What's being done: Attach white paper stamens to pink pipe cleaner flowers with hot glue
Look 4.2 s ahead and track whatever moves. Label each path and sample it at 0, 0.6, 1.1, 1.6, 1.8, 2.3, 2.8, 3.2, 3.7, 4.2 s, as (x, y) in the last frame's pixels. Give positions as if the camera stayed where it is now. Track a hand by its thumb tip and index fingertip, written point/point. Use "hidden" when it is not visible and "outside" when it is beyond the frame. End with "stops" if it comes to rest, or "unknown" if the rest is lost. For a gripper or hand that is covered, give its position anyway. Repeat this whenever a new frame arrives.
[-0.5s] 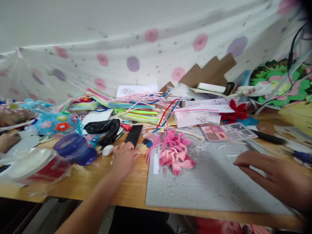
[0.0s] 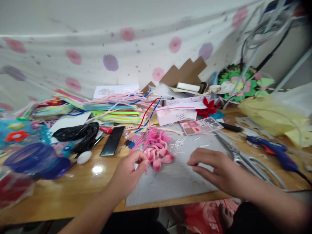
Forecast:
blue hot glue gun: (274, 149) (274, 149) (275, 145) (257, 145) (248, 145) (240, 168) (238, 168) (240, 172) stops
small white paper strip: hidden (195, 159) (199, 158) (186, 153) (185, 153) (187, 155) (188, 157) stops
left hand: (147, 159)/(147, 167) (200, 152)/(201, 156) (201, 157)/(199, 163) (190, 151)/(187, 159) (188, 151)/(186, 158) (188, 154)/(187, 161) (190, 156)/(189, 162) stops
right hand: (195, 166)/(191, 169) (203, 152)/(203, 155) (276, 142)/(284, 147) unknown

